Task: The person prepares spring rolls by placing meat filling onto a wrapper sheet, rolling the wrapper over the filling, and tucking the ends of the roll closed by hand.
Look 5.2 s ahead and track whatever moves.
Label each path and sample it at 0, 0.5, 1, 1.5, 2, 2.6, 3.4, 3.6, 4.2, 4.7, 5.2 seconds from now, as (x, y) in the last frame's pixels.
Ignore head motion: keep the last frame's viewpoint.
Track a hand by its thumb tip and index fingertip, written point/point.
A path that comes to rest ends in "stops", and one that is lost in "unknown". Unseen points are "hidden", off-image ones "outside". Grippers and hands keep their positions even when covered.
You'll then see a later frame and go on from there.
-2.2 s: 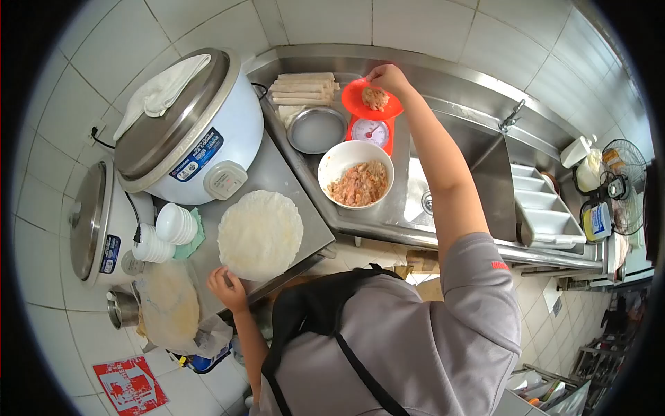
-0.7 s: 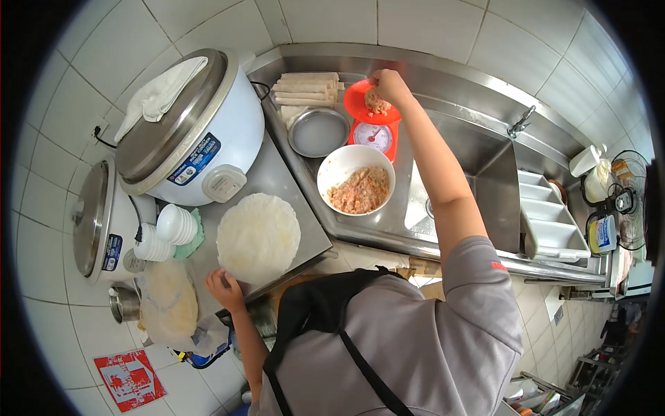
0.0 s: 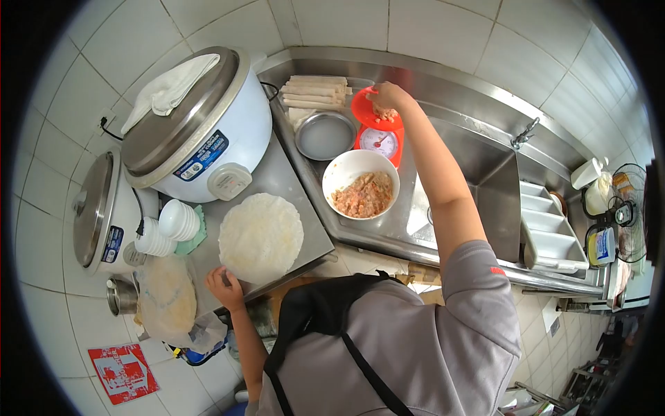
portion of minced meat filling: (384, 111) (381, 119) (258, 191) (254, 238) (253, 237) (244, 244) (241, 246) (247, 242) (258, 236) stops
left hand: (228, 274)/(224, 270) (227, 276)/(222, 270) (219, 257)/(216, 252) (249, 240)/(247, 237) (257, 247)/(246, 225) (244, 253)/(237, 240) (239, 255)/(232, 241) (244, 249)/(239, 238) (260, 239)/(257, 231) (274, 233)/(271, 226) (280, 240)/(269, 215)
right hand: (370, 100)/(374, 96) (370, 116)/(369, 114) (264, 206)/(243, 189) (258, 235)/(251, 231) (259, 247)/(250, 228) (250, 249)/(247, 240) (251, 249)/(248, 242) (260, 246)/(257, 237) (273, 240)/(265, 227) (283, 235)/(271, 218) (281, 217)/(278, 208)

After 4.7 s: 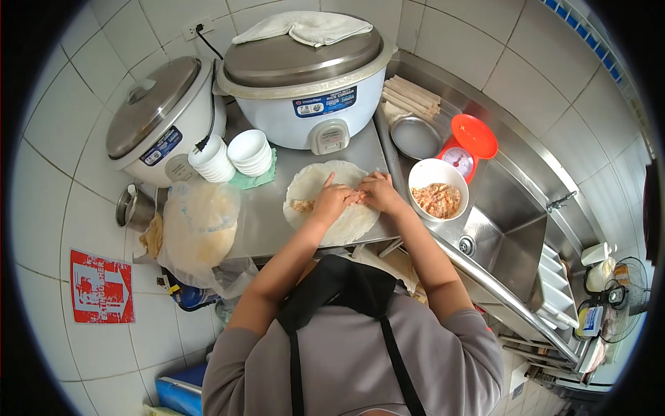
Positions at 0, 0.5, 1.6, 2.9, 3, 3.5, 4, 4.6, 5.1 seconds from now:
portion of minced meat filling: (341, 200) (336, 201) (327, 200) (328, 201) (327, 201) (329, 200) hidden hidden hidden
round spring roll wrapper: (331, 203) (331, 203) (331, 203) (331, 203) (331, 203) (331, 197) (331, 181) stops
left hand: (356, 202)/(355, 194) (359, 210)/(355, 184) (325, 211)/(323, 197) (309, 213)/(309, 195) (309, 214)/(307, 192) (327, 234)/(324, 229) (312, 181)/(306, 173) (311, 161)/(304, 174) (310, 157)/(311, 170)
right hand: (361, 207)/(355, 188) (366, 190)/(366, 181) (339, 192)/(336, 189) (352, 208)/(348, 191) (356, 208)/(352, 189) (365, 230)/(360, 220) (357, 171)/(353, 167) (303, 200)/(306, 195) (311, 205)/(312, 197)

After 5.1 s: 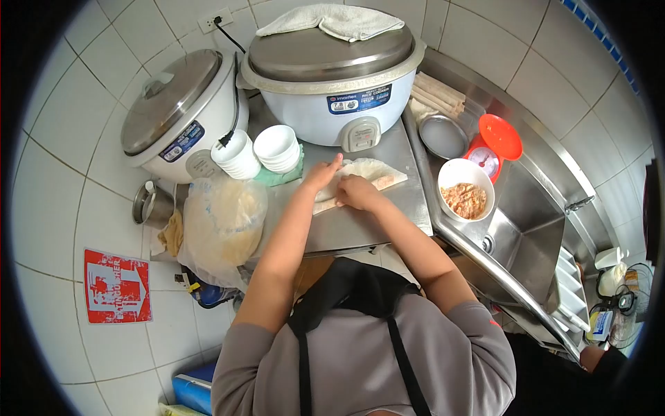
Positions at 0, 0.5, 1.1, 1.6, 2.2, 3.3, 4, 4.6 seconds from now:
round spring roll wrapper: (359, 181) (359, 184) (361, 187) (362, 193) (358, 194) (361, 195) (359, 192) (364, 191)
left hand: (341, 154)/(340, 167) (345, 162)/(343, 170) (364, 203)/(360, 191) (357, 215)/(350, 201) (399, 213)/(396, 198) (339, 207)/(338, 200) (348, 204)/(349, 192) (333, 211)/(329, 199)
right hand: (341, 203)/(342, 195) (358, 199)/(361, 193) (374, 203)/(372, 192) (379, 208)/(376, 196) (379, 172)/(374, 170) (389, 197)/(387, 192) (366, 195)/(364, 190) (438, 143)/(444, 152)

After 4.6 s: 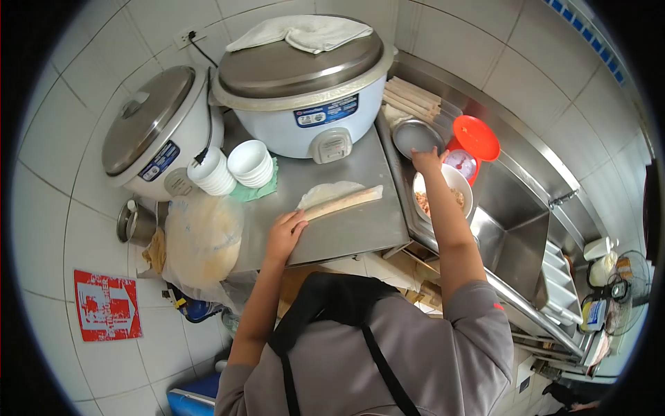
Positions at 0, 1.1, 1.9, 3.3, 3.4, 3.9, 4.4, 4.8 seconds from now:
round spring roll wrapper: (338, 202) (328, 207) (334, 202) (341, 189) (340, 189) (331, 159) (308, 165) (326, 182)
left hand: (307, 224)/(302, 212) (304, 224)/(288, 204) (333, 214)/(331, 205) (348, 194)/(344, 182) (347, 196)/(344, 183) (350, 159)/(340, 151) (328, 150)/(325, 158) (348, 176)/(341, 169)
right hand: (413, 149)/(419, 156) (325, 201)/(338, 190) (345, 195)/(348, 196) (364, 190)/(354, 175) (361, 193)/(353, 178) (356, 178)/(355, 141) (341, 189)/(341, 165) (332, 197)/(326, 181)

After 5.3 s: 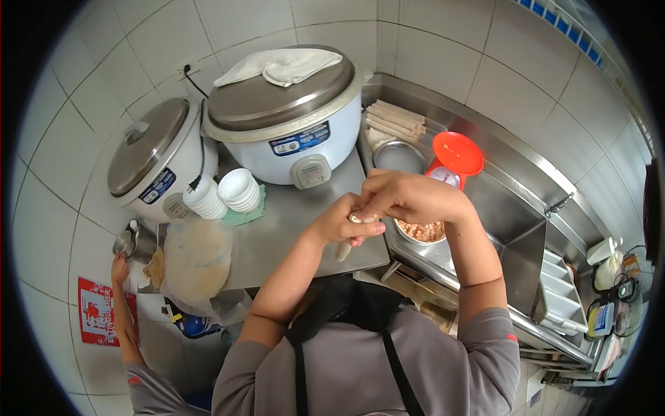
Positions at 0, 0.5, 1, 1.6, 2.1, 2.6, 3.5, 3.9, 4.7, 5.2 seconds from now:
round spring roll wrapper: (350, 231) (380, 225) (355, 187) (361, 234) (321, 231) (298, 209) (279, 216) (279, 231) (274, 231) (277, 225)
left hand: (378, 232)/(372, 224) (400, 200)/(396, 192) (356, 168)/(353, 162) (370, 214)/(361, 160) (270, 178)/(296, 184) (263, 209)/(305, 219) (298, 194)/(294, 192) (308, 228)/(301, 225) (298, 207)/(292, 200) (293, 192)/(279, 181)
right hand: (380, 219)/(367, 219) (387, 196)/(382, 191) (363, 207)/(363, 187) (374, 217)/(366, 208) (325, 206)/(315, 207) (332, 177)/(315, 167) (279, 212)/(273, 192) (295, 211)/(272, 208) (281, 198)/(274, 193) (281, 215)/(274, 203)

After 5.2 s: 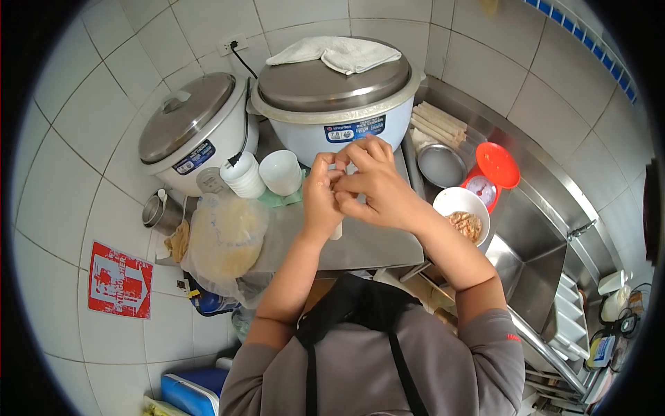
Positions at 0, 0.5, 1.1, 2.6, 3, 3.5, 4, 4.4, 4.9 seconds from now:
round spring roll wrapper: (337, 211) (339, 207) (361, 218) (355, 215) (350, 214) (446, 165) (448, 106) (441, 109) hidden
left hand: (354, 180)/(342, 167) (286, 171)/(310, 163) (341, 228)/(331, 208) (347, 235)/(339, 213) (338, 221)/(341, 198) (353, 235)/(341, 217) (353, 239)/(340, 228) stops
right hand: (346, 201)/(340, 188) (355, 228)/(352, 213) (433, 174)/(446, 175) (366, 229)/(370, 203) (363, 222)/(361, 211) (448, 170)/(439, 166) (451, 109)/(447, 102) (447, 115)/(443, 105) (465, 80)/(460, 71)

